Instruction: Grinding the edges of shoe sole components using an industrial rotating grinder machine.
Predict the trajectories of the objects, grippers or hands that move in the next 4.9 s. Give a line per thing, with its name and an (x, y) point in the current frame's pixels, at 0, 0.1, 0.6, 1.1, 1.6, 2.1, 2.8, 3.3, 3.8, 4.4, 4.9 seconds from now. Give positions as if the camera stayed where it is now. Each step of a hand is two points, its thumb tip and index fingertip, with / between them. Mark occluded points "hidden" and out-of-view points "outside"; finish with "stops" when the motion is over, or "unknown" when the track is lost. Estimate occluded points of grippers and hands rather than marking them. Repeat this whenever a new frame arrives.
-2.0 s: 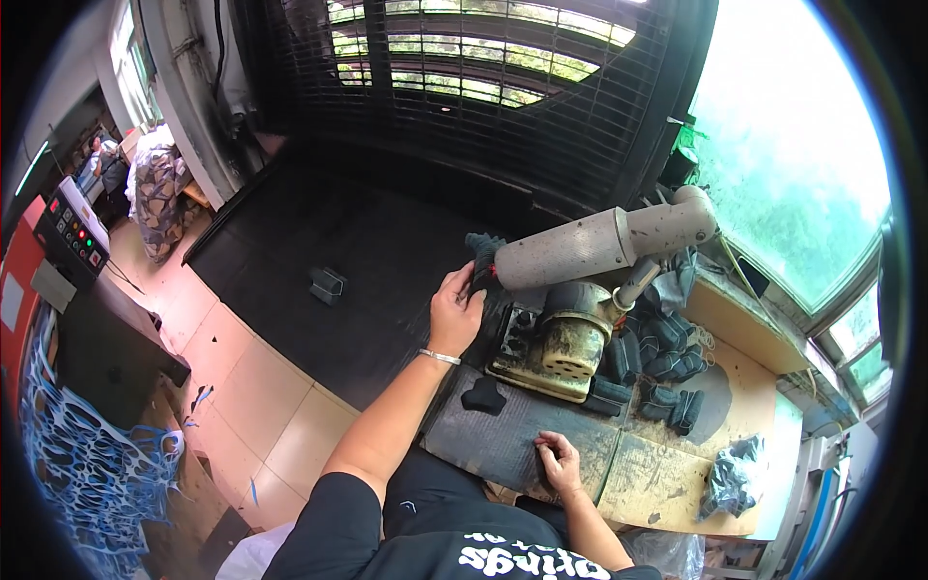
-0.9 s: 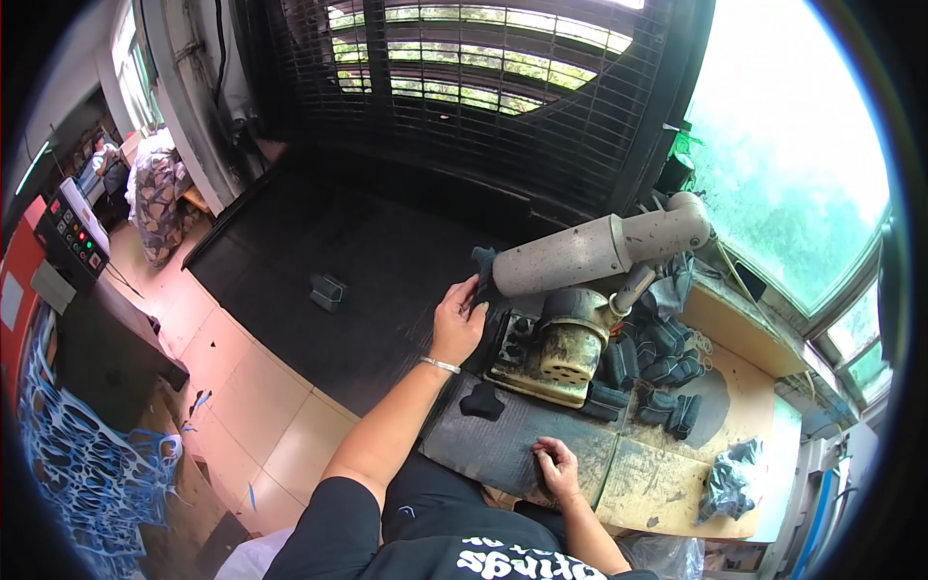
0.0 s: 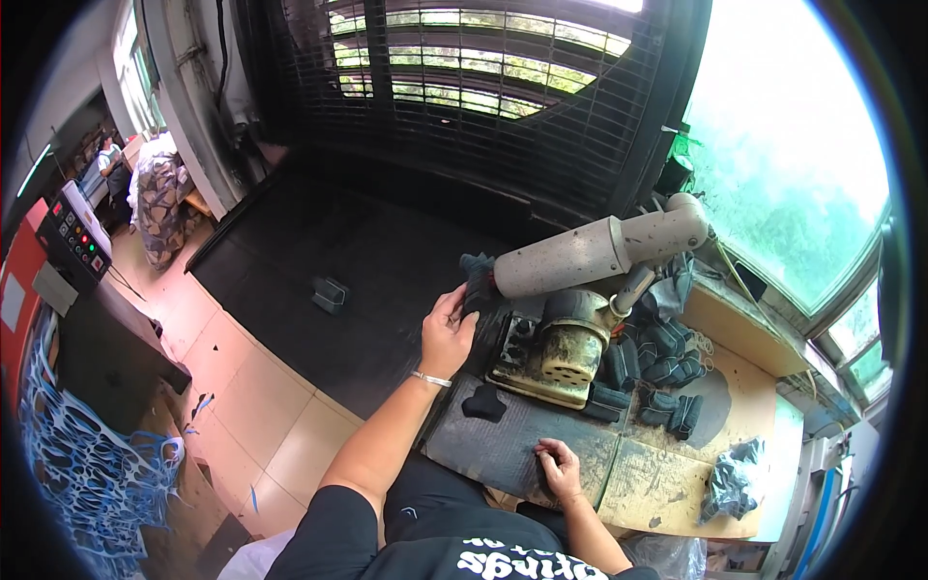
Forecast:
thick stack of black sole pieces: (476, 280) (474, 280) (483, 288) (485, 292) (474, 295) (490, 308) (479, 303) (485, 309) (491, 311) (482, 312) (472, 337)
left hand: (476, 314)/(469, 284) (473, 316)/(467, 286) (478, 320)/(477, 290) (481, 322)/(477, 290) (461, 331)/(459, 298) (477, 326)/(481, 297) (461, 333)/(464, 301) (462, 334)/(469, 304) (472, 329)/(482, 299) (460, 338)/(465, 307) (450, 367)/(453, 334)
right hand: (543, 454)/(541, 443) (543, 453)/(542, 443) (543, 454)/(541, 443) (543, 454)/(541, 444) (543, 453)/(541, 444) (543, 455)/(540, 444) (542, 454)/(541, 444) (543, 454)/(541, 444) (543, 455)/(540, 445) (543, 454)/(541, 444) (521, 409)/(515, 387)

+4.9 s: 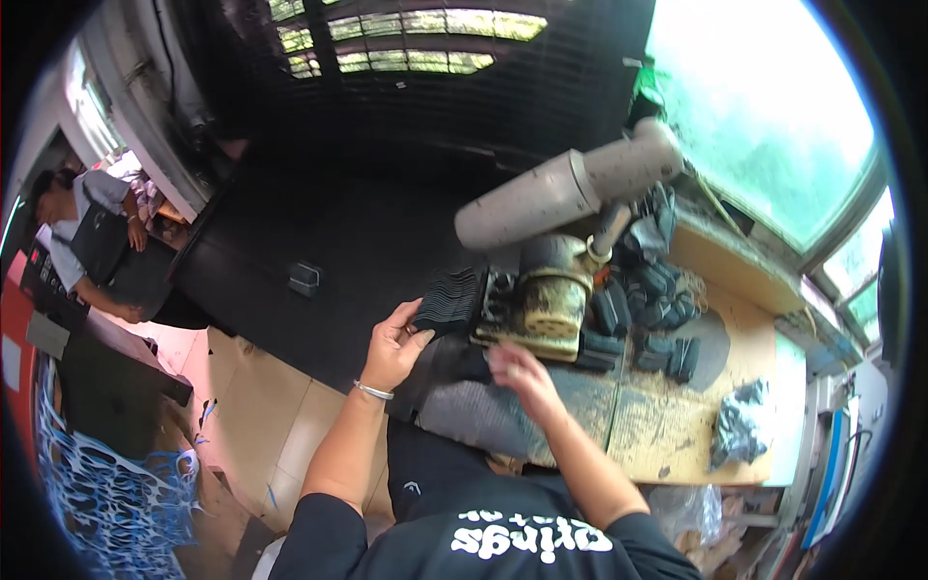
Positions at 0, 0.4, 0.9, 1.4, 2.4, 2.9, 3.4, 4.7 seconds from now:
thick stack of black sole pieces: (448, 300) (468, 352) (527, 397) (529, 394) (525, 377) (454, 293) (456, 238) (439, 235)
left hand: (430, 334)/(428, 299) (457, 373)/(458, 348) (508, 412)/(514, 380) (523, 414)/(516, 379) (525, 403)/(528, 387) (460, 318)/(458, 303) (472, 259)/(464, 241) (447, 265)/(432, 242)
right hand: (511, 368)/(502, 347) (490, 360)/(489, 336) (534, 412)/(538, 389) (533, 418)/(546, 386) (533, 399)/(550, 362) (526, 409)/(530, 385) (531, 422)/(529, 411) unknown

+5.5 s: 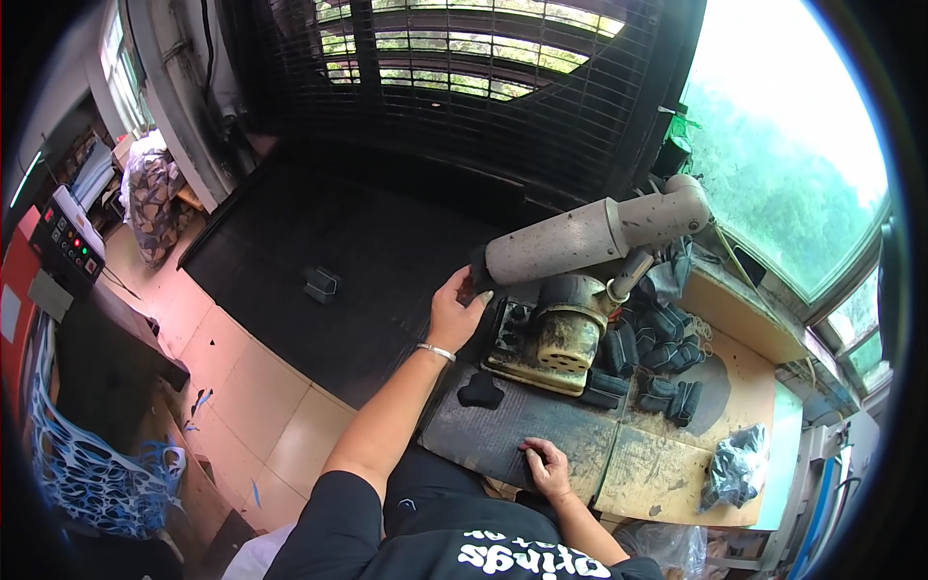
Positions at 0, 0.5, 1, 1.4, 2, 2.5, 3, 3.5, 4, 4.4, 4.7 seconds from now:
thick stack of black sole pieces: (480, 271) (467, 273) (486, 284) (476, 281) (484, 287) (482, 286) (466, 285) (463, 260) (464, 275) (469, 325) (486, 408)
left hand: (489, 295)/(479, 268) (468, 299)/(458, 269) (490, 306)/(481, 279) (473, 307)/(465, 278) (477, 308)/(470, 280) (475, 309)/(468, 282) (464, 312)/(460, 285) (471, 288)/(463, 266) (472, 305)/(466, 286) (473, 352)/(470, 331) (490, 436)/(492, 415)

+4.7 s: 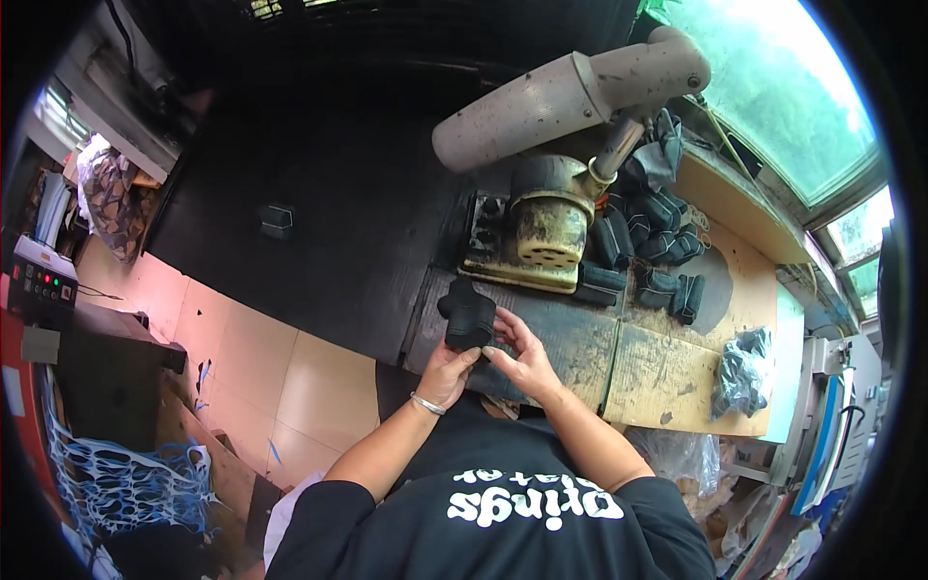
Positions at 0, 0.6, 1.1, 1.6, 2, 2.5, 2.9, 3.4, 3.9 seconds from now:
thick stack of black sole pieces: (470, 320) (476, 356) (466, 289) (448, 356) (449, 380) (507, 352) (532, 331) stops
left hand: (479, 352)/(477, 328) (473, 369)/(467, 336) (465, 296)/(451, 283) (451, 370)/(426, 360) (449, 393)/(421, 378) (504, 385)/(491, 316) (517, 360)/(523, 302) stops
right hand: (486, 356)/(499, 308) (493, 371)/(492, 342) (475, 299)/(480, 284) (464, 374)/(458, 348) (463, 399)/(449, 364) (518, 389)/(520, 316) (538, 364)/(550, 307) stops

